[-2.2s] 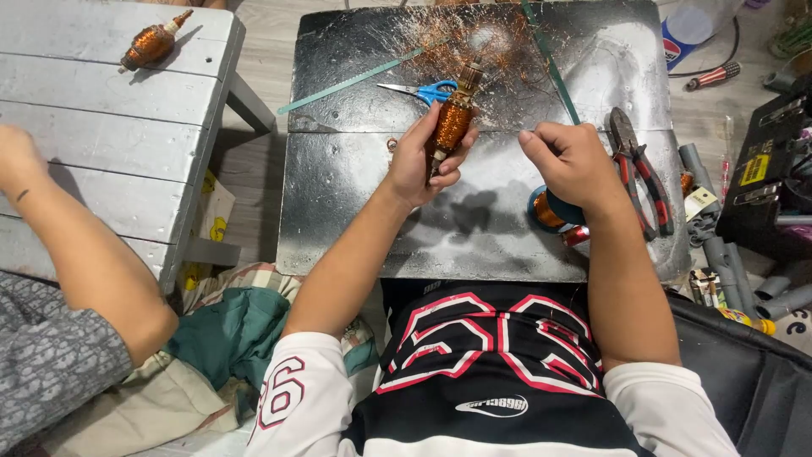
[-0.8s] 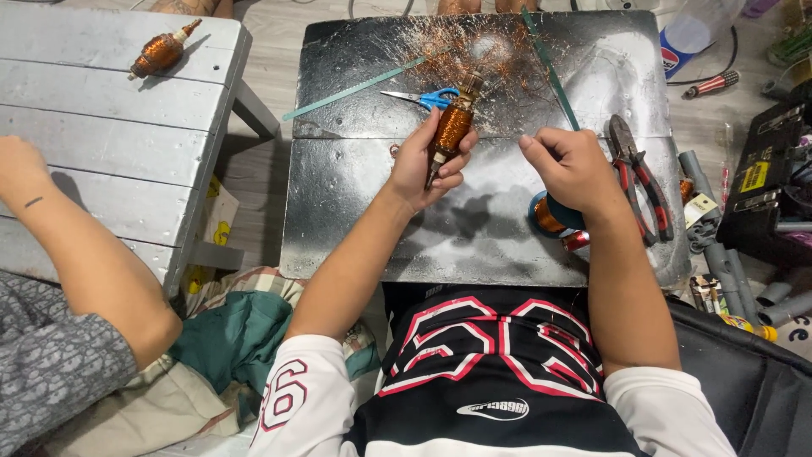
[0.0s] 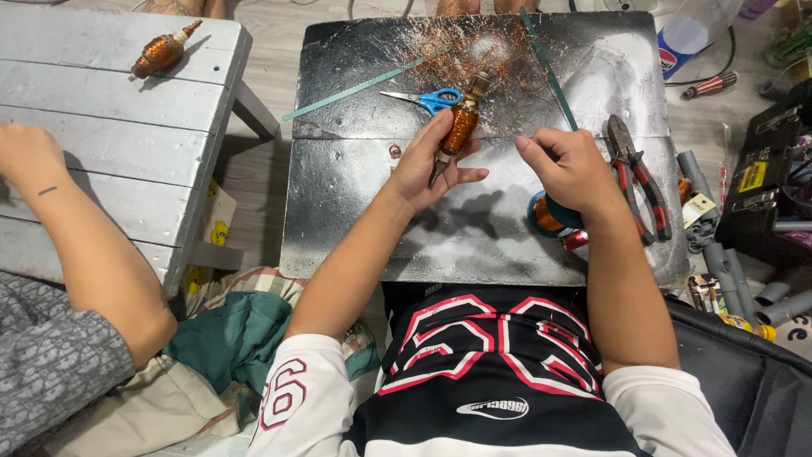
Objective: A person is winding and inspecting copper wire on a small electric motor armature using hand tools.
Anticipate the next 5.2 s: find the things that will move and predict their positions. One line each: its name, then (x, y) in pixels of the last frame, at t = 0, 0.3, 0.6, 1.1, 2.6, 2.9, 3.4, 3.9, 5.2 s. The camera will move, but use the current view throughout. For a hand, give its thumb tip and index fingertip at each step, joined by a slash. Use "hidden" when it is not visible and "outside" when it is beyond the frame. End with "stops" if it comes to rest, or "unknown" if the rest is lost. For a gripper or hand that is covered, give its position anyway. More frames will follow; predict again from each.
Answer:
left hand: (448, 114)/(464, 115) (448, 114)/(472, 113) (440, 108)/(456, 116) (445, 116)/(460, 115) (444, 114)/(469, 125) (443, 118)/(470, 125) (441, 113)/(478, 124) (449, 121)/(459, 129) (434, 114)/(465, 118)
right hand: (523, 138)/(537, 173) (521, 142)/(531, 172) (517, 141)/(522, 165) (516, 144)/(517, 163) (516, 149)/(517, 166) (516, 148)/(516, 165) (518, 147)/(517, 164) (519, 144)/(518, 165) (510, 127)/(522, 152)

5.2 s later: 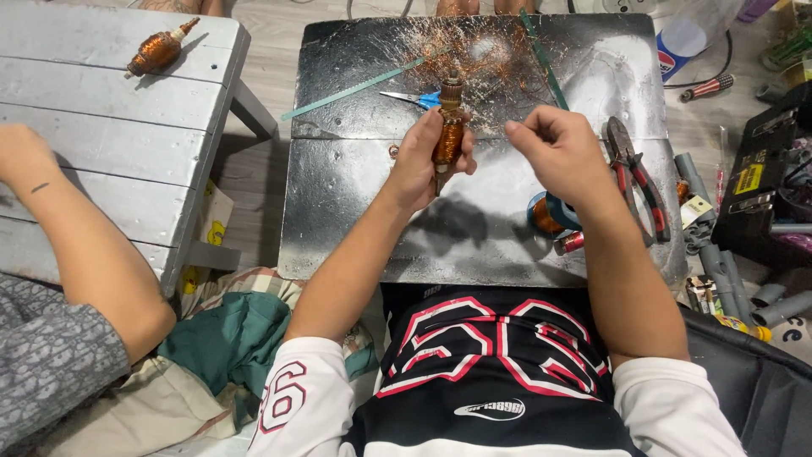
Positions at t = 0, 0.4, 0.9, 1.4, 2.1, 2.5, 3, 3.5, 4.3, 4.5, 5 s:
copper-wound motor armature: (449, 138) (447, 142) (458, 147) (463, 143) (468, 147) (465, 145) (466, 144) (465, 145) (465, 146) (464, 146) (470, 150)
left hand: (433, 111)/(464, 115) (431, 113)/(465, 126) (447, 121)/(471, 122) (446, 116)/(462, 115) (454, 117)/(477, 121) (455, 122)/(472, 124) (467, 133)/(476, 125) (466, 129)/(468, 125) (468, 134)/(476, 131) (473, 134)/(475, 130) (469, 131)/(488, 128)
right hand: (510, 125)/(521, 150) (499, 133)/(513, 159) (509, 143)/(520, 169) stops

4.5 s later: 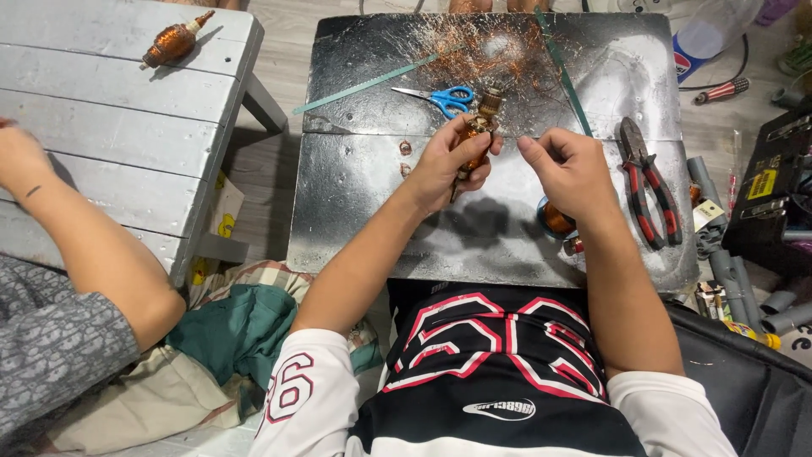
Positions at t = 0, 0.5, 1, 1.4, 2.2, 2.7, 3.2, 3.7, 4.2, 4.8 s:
left hand: (484, 132)/(486, 129) (480, 130)/(499, 127) (467, 114)/(487, 127) (483, 136)/(486, 128) (476, 121)/(498, 125) (480, 129)/(495, 124) (468, 117)/(483, 115) (480, 125)/(477, 129) (481, 133)/(478, 131) (470, 128)/(494, 121)
right hand: (520, 138)/(533, 170) (523, 139)/(535, 168) (523, 141)/(532, 168) (522, 141)/(531, 169) (516, 150)/(527, 172) (517, 149)/(526, 172) (514, 153)/(513, 163) (514, 153)/(512, 162) (522, 144)/(524, 157) (521, 149)/(529, 165)

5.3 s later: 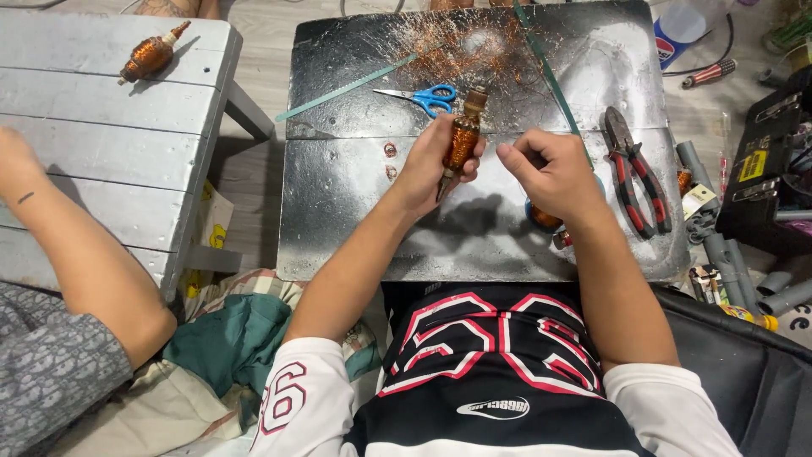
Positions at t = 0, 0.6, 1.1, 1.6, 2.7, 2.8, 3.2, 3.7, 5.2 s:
copper-wound motor armature: (461, 143) (453, 142) (447, 143) (446, 145) (449, 147) (449, 146) (425, 136) (439, 142) (437, 136)
left hand: (442, 114)/(467, 123) (438, 106)/(476, 124) (471, 135)/(469, 131) (478, 147)/(469, 140) (483, 160)/(473, 145) (484, 160)/(473, 144) (460, 138)/(446, 127) (475, 152)/(461, 138) (464, 138)/(452, 116)
right hand: (502, 146)/(514, 171) (498, 160)/(500, 159) (491, 170)/(489, 155) (497, 168)/(501, 153) (490, 165)/(496, 158) (492, 164)/(498, 159) (504, 163)/(501, 151) (505, 158)/(492, 154) (518, 138)/(503, 139)

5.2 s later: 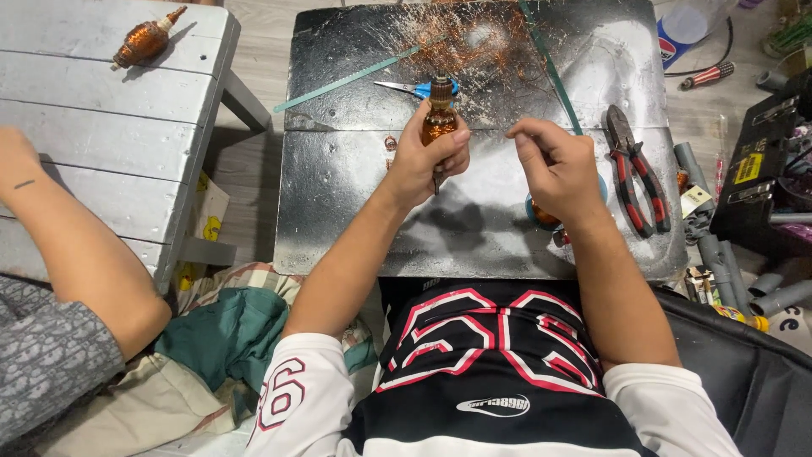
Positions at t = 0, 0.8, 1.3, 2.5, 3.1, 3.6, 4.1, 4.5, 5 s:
copper-wound motor armature: (439, 129) (457, 132) (462, 138) (465, 134) (467, 134) (467, 138) (475, 145) (473, 144) (467, 134)
left hand: (467, 132)/(454, 110) (440, 103)/(461, 110) (453, 115)/(469, 122) (465, 115)/(480, 122) (454, 108)/(474, 119) (459, 110)/(463, 124) (463, 117)/(482, 122) (474, 131)/(470, 126) (458, 115)/(465, 109)
right hand: (521, 133)/(506, 133) (514, 137)/(498, 128) (515, 145)/(485, 128) (513, 143)/(486, 126) (503, 142)/(489, 129) (501, 144)/(489, 129) (506, 139)/(500, 132) (505, 138)/(500, 135) (509, 131)/(504, 136)

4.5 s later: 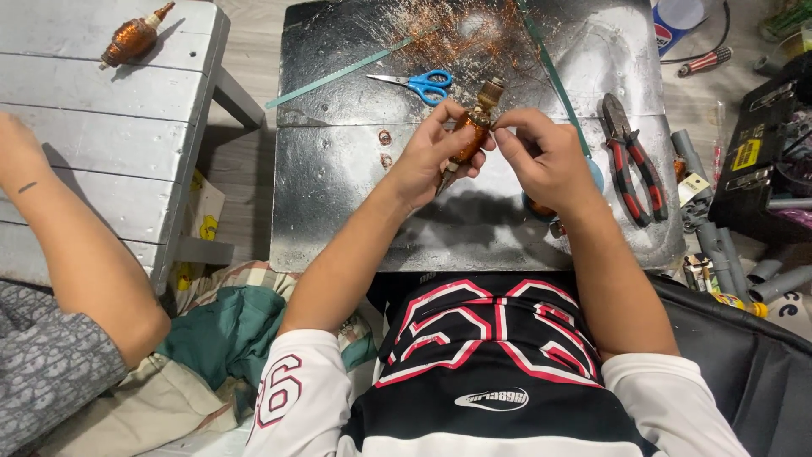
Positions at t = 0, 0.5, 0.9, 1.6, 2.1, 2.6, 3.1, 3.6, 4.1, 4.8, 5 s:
left hand: (469, 125)/(465, 119) (452, 109)/(459, 103) (460, 112)/(479, 118) (470, 117)/(480, 117) (464, 110)/(479, 105) (465, 121)/(482, 115) (456, 107)/(473, 116) (454, 107)/(458, 111) (451, 102)/(470, 113) (455, 108)/(471, 121) (455, 110)/(471, 121)

